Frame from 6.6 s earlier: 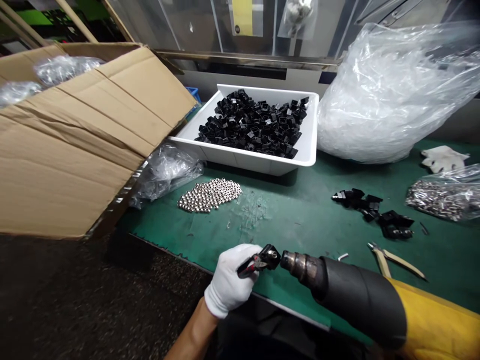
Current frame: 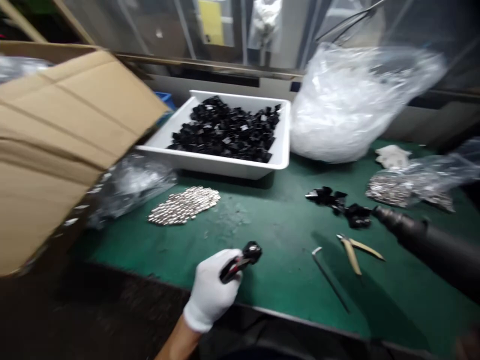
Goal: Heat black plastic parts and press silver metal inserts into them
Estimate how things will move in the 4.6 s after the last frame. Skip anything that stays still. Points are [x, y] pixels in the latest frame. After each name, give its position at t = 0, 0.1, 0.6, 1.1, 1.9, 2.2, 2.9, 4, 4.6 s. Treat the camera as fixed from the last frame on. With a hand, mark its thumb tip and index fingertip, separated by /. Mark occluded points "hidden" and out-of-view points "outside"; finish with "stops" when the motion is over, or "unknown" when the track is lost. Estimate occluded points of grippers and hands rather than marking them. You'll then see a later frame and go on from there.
red and black pliers: [235, 266] [230, 265] hidden hidden [259, 284] [263, 285] [265, 286] [271, 287] [268, 279]
black plastic part: [253, 252] [246, 249] hidden hidden [277, 267] [281, 268] [284, 270] [287, 266] [280, 254]
metal hex key: [329, 278] [329, 278] [329, 278] [329, 278] [331, 264] [326, 282] [316, 277] [312, 274] [299, 266]
silver metal insert: [254, 249] [247, 247] hidden hidden [280, 265] [284, 266] [288, 268] [291, 263] [284, 252]

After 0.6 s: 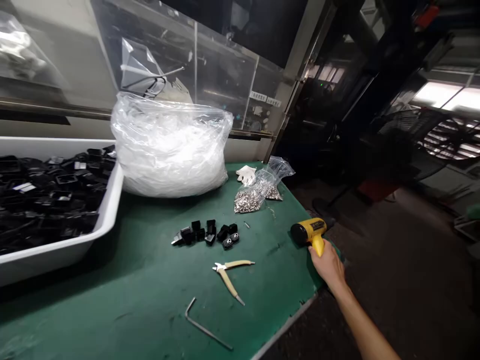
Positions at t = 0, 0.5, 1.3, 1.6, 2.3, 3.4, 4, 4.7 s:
yellow and black heat gun: [312, 231] [302, 240] stops
metal hex key: [205, 329] [205, 329] [200, 332] outside outside outside outside outside
right hand: [314, 245]/[322, 240] [243, 328]/[239, 313] [199, 358]/[194, 345] outside outside outside outside outside

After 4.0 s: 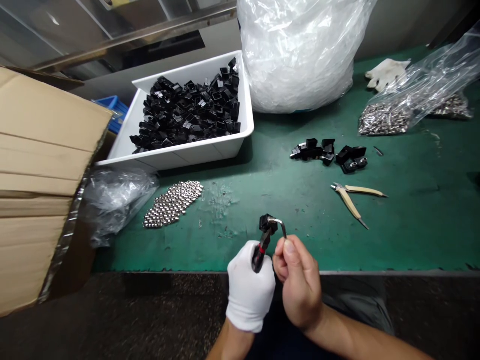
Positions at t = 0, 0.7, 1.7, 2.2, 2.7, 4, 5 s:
red and black pliers: [261, 250] [264, 256] [269, 257] [268, 255] [271, 255] [267, 254] [178, 285]
black plastic part: [269, 224] [279, 233] [290, 242] [291, 240] [291, 236] [285, 234] [184, 257]
metal hex key: [284, 231] [299, 237] [315, 243] [320, 242] [315, 237] [327, 251] [190, 216]
silver metal insert: [272, 221] [283, 229] [295, 238] [299, 236] [297, 232] [305, 243] [183, 217]
left hand: [264, 254]/[264, 265] [261, 259]/[265, 261] [261, 263]/[266, 264] [262, 261]/[269, 259] [262, 259]/[268, 260] [260, 259]/[266, 255] [178, 284]/[182, 275]
right hand: [288, 245]/[277, 261] [308, 251]/[297, 268] [326, 255]/[338, 284] [331, 249]/[331, 275] [326, 245]/[322, 268] [328, 249]/[341, 267] [196, 216]/[196, 225]

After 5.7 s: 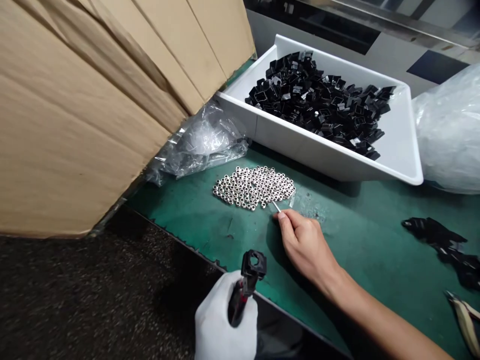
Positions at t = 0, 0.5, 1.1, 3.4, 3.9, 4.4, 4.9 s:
red and black pliers: [241, 296] [242, 296] [241, 294] hidden hidden [380, 297] outside
metal hex key: [277, 208] [275, 210] [273, 209] [391, 286] [399, 303] stops
black plastic part: [469, 278] [469, 278] [469, 278] [469, 278] [467, 267] [465, 286] outside
right hand: [281, 215]/[276, 224] [279, 219]/[279, 230] [279, 219]/[278, 231] [447, 330]/[431, 312] outside outside outside

